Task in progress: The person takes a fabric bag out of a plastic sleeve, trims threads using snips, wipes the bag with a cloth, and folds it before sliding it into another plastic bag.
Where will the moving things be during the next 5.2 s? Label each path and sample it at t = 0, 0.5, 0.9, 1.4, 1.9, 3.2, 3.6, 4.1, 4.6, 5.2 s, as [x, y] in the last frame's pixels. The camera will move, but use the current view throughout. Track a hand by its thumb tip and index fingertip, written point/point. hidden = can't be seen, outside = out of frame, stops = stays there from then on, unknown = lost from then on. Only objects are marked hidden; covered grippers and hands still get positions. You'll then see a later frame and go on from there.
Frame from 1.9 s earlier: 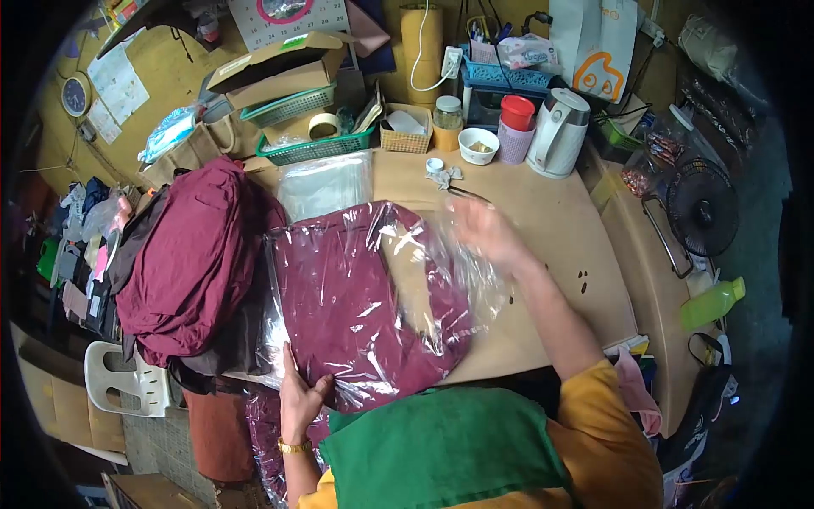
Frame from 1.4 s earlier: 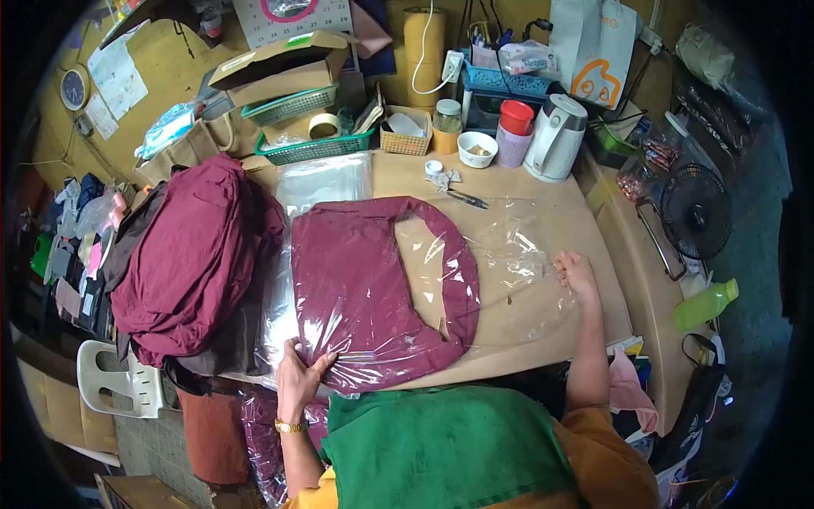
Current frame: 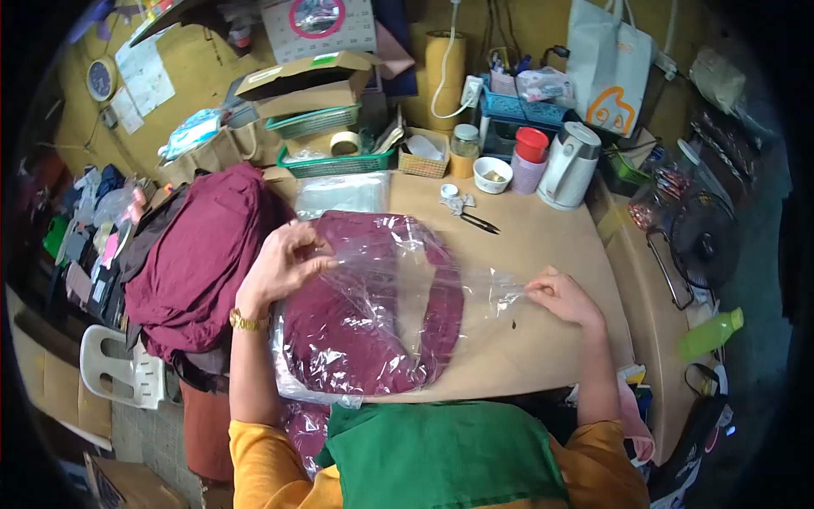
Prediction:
left hand: [330, 259]/[318, 255] [309, 235]/[295, 237] [277, 191]/[291, 196] [451, 289]/[441, 213] [440, 315]/[457, 300] [445, 303]/[435, 292] [427, 275]/[421, 283] [435, 319]/[446, 304] [448, 302]/[440, 299] [435, 308]/[427, 317]
right hand: [537, 296]/[536, 297] [534, 243]/[532, 254] [541, 255]/[546, 258] [457, 265]/[459, 266] [465, 255]/[465, 253] [450, 306]/[448, 307] [480, 303]/[478, 305] [444, 282]/[453, 280] [450, 278]/[449, 265] [462, 307]/[459, 290]

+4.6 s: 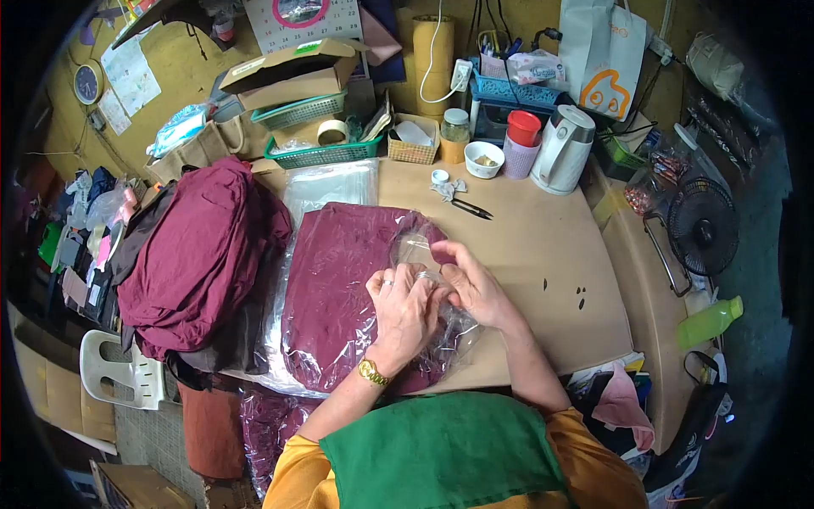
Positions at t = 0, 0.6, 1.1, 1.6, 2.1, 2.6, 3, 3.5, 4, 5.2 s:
clear plastic sleeve: [369, 288] [373, 287] [375, 287] [373, 285] [373, 281] [372, 287] [371, 283] [373, 297] [378, 300] [383, 298]
left hand: [439, 292]/[430, 289] [425, 298]/[417, 307] [416, 286]/[422, 274] [430, 298]/[422, 298] [428, 306]/[435, 291] [440, 306]/[434, 301] [426, 306]/[416, 309] [445, 307]/[442, 292] [452, 312]/[449, 300] [467, 316]/[463, 305]
right hand: [440, 266]/[439, 253] [452, 297]/[449, 279] [490, 275]/[469, 287] [464, 266]/[459, 236] [436, 277]/[445, 269] [458, 269]/[460, 256] [438, 306]/[438, 301] [456, 295]/[450, 288] [457, 317]/[467, 312] [473, 304]/[464, 309]

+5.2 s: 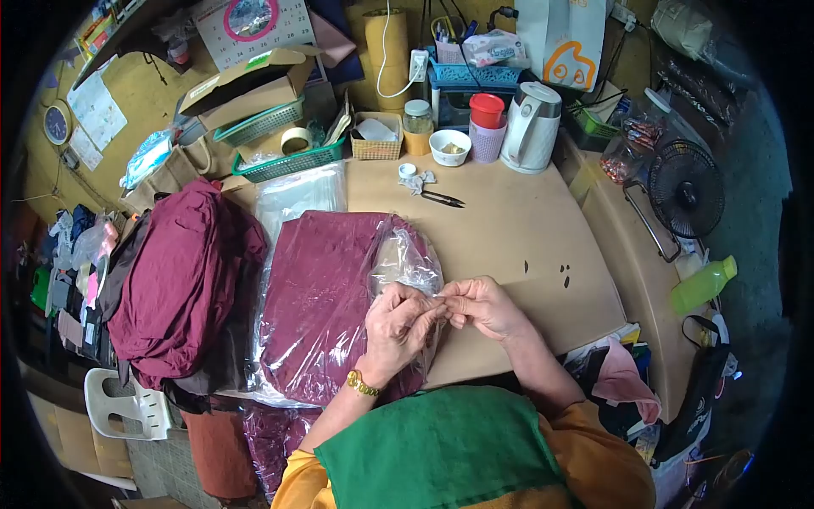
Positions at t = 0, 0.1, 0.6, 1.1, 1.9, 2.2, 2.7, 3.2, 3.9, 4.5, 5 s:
maroon shoulder bag: [340, 305] [341, 305] [374, 287] stops
clear plastic sleeve: [354, 303] [355, 302] [396, 279] [392, 282] [399, 280] [398, 282] [408, 283] [399, 284] [394, 288] [408, 277] [401, 279]
left hand: [441, 311]/[436, 300] [439, 309]/[434, 304] [364, 304]/[341, 277] [360, 323]/[340, 289] [356, 317]/[344, 284] [357, 316]/[342, 285] unknown
right hand: [446, 298]/[439, 304] [444, 293]/[441, 294] [459, 292]/[466, 286] [456, 280]/[453, 269] [493, 269]/[494, 266] [502, 255]/[497, 255] [530, 262]/[529, 245] [464, 229]/[469, 226] [458, 275]/[471, 267] [560, 176]/[549, 167] [490, 208]/[501, 182]

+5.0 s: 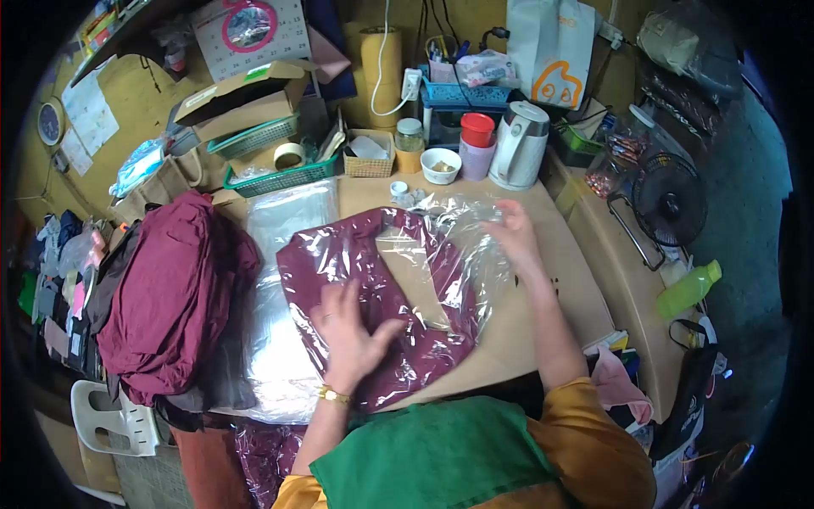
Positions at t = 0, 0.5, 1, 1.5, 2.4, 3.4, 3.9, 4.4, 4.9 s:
maroon shoulder bag: [371, 305] [397, 274] [461, 288] [439, 320] [425, 303] [347, 357] [263, 481] [290, 467] [285, 461]
clear plastic sleeve: [397, 295] [348, 248] [425, 301] [396, 316] [352, 320] [264, 425] outside [232, 500] [255, 483]
left hand: [399, 325]/[356, 284] [207, 227]/[248, 172] [295, 326]/[274, 313] [282, 314]/[252, 300] [273, 359]/[242, 338] [243, 433]/[242, 415] outside [294, 473]/[276, 484] [341, 465]/[324, 462]
right hand: [483, 225]/[493, 200] [474, 275]/[462, 272] [445, 272]/[456, 235] [421, 227]/[426, 216] [418, 250]/[426, 220] [418, 302]/[404, 289] [264, 451]/[245, 445] [318, 450]/[306, 440] [271, 457]/[264, 458]

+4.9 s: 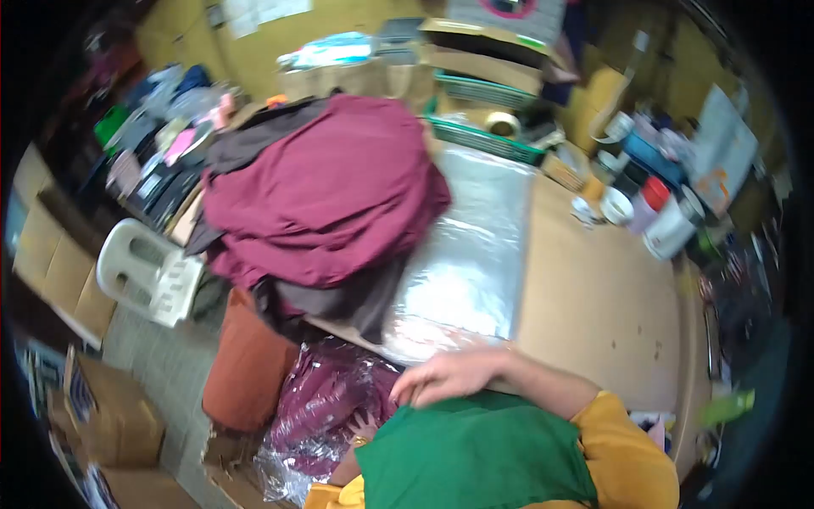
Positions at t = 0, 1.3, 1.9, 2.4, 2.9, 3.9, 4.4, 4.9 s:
maroon shoulder bag: [328, 401] [298, 425] [418, 417] stops
clear plastic sleeve: [318, 417] [302, 434] [377, 422] stops
black thread snips: [597, 228] [597, 228] [593, 266] [592, 275] [650, 312] [591, 352] [588, 263] [576, 273]
maroon bag with dark lining out: [324, 178] [324, 178] [324, 178] [326, 175] [436, 207] [533, 325] [547, 331] [561, 343]
left hand: [385, 428]/[368, 418] [346, 403]/[304, 377] [370, 395]/[358, 396] [327, 220]/[326, 204] [588, 307]/[591, 266] [478, 251]/[455, 258] [516, 253]/[498, 217] [550, 307]/[543, 283]
right hand: [418, 404]/[396, 401] [603, 250]/[605, 234] [597, 275]/[596, 264] [595, 280]/[589, 277] [639, 290]/[634, 281] [599, 352]/[584, 338] [580, 256]/[578, 239] [559, 313]/[560, 306]

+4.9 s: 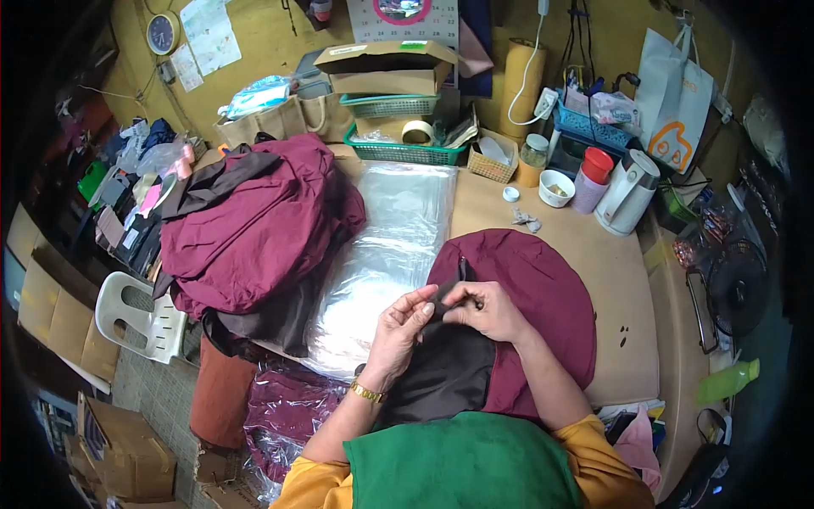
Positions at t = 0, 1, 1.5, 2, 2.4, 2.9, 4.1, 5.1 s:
black thread snips: [463, 272] [480, 293] [461, 313] [487, 300] [539, 230] [479, 323] [501, 314] [423, 278]
maroon bag with dark lining out: [493, 344] [494, 344] [497, 340] [500, 348] [506, 319] [514, 293] [522, 289] [516, 293]
left hand: [434, 311]/[431, 287] [426, 304]/[434, 309] [435, 307]/[436, 312] [447, 314]/[444, 311] [423, 312]/[415, 320] [399, 303]/[392, 314] [328, 268]/[342, 286] [393, 269]/[390, 293]
right hand: [440, 318]/[444, 309] [473, 303]/[479, 282] [463, 322]/[473, 307] [460, 309]/[463, 274] [525, 221]/[523, 232] [478, 323]/[482, 293] [501, 314]/[502, 291] [423, 283]/[421, 269]

